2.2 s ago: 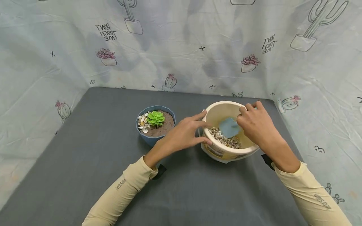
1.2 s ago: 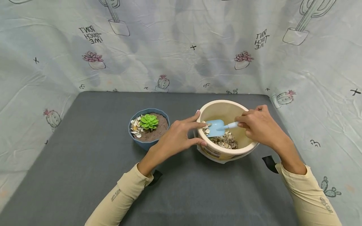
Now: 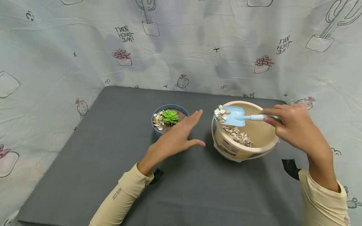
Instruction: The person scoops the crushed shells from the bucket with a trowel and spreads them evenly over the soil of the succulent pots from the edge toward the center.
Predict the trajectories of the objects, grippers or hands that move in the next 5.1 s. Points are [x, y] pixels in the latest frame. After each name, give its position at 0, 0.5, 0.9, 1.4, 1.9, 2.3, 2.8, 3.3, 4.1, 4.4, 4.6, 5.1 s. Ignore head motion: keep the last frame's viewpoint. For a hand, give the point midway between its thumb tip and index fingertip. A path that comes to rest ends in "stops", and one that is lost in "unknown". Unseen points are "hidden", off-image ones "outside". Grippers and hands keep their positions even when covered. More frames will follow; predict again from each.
light blue plastic trowel: [248, 117] [180, 116] [174, 110] [183, 107] [259, 105] [257, 121] [247, 126] [244, 128] [254, 122] [263, 122] [258, 119] [216, 119]
left hand: [201, 127] [154, 122] [155, 119] [155, 119] [187, 114] [224, 130] [223, 131] [222, 131] [222, 131] [221, 130] [215, 127] [162, 124]
right hand: [262, 117] [190, 114] [189, 110] [199, 106] [277, 105] [263, 122] [252, 124] [255, 128] [267, 121] [278, 120] [274, 118] [227, 117]

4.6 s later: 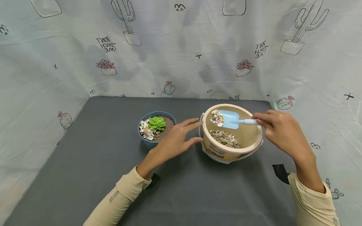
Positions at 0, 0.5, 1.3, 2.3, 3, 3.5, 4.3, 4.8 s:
light blue plastic trowel: [241, 121] [201, 123] [164, 124] [225, 111] [229, 125] [228, 128] [231, 126] [245, 126]
left hand: [201, 131] [149, 131] [146, 130] [147, 127] [202, 136] [205, 137] [205, 136] [202, 136]
right hand: [255, 119] [211, 121] [174, 121] [240, 110] [237, 127] [235, 128] [242, 121] [262, 123]

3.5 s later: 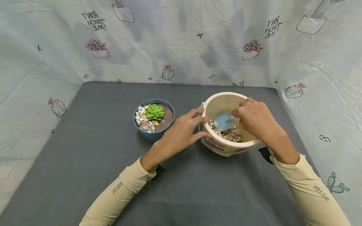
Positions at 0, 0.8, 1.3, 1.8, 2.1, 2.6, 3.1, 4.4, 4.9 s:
light blue plastic trowel: [231, 118] [236, 117] [252, 116] [214, 115] [178, 117] [161, 116] [179, 109] [234, 119] [234, 120]
left hand: [208, 128] [208, 127] [205, 127] [145, 123] [140, 122] [142, 120] [146, 117] [214, 134] [212, 134]
right hand: [239, 118] [249, 110] [270, 113] [230, 111] [191, 113] [174, 115] [198, 110] [240, 117] [245, 111]

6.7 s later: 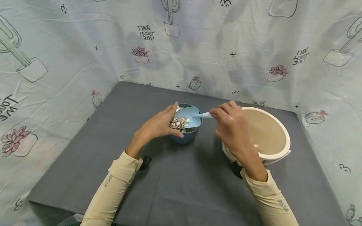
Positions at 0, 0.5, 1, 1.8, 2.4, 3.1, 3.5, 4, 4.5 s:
light blue plastic trowel: [203, 116] [213, 115] [279, 119] [254, 128] [256, 133] [277, 130] [255, 123] [206, 121] [202, 118]
left hand: [178, 119] [182, 121] [185, 122] [240, 142] [239, 139] [219, 120] [181, 114] [178, 120] [180, 121]
right hand: [211, 113] [230, 115] [298, 118] [255, 125] [267, 127] [296, 126] [272, 118] [217, 115] [214, 117]

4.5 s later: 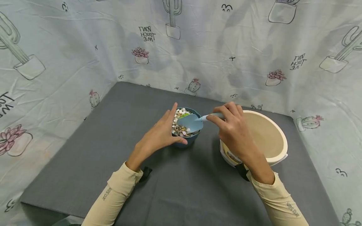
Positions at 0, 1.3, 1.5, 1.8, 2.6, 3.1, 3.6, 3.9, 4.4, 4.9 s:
light blue plastic trowel: [203, 119] [263, 131] [254, 132] [256, 132] [270, 131] [279, 128] [232, 121] [212, 121] [227, 109] [280, 118]
left hand: [181, 122] [228, 133] [240, 139] [240, 140] [239, 138] [225, 130] [181, 125] [181, 124] [184, 124] [184, 121]
right hand: [216, 118] [270, 128] [260, 128] [259, 131] [286, 123] [299, 121] [248, 112] [225, 113] [243, 110] [298, 114]

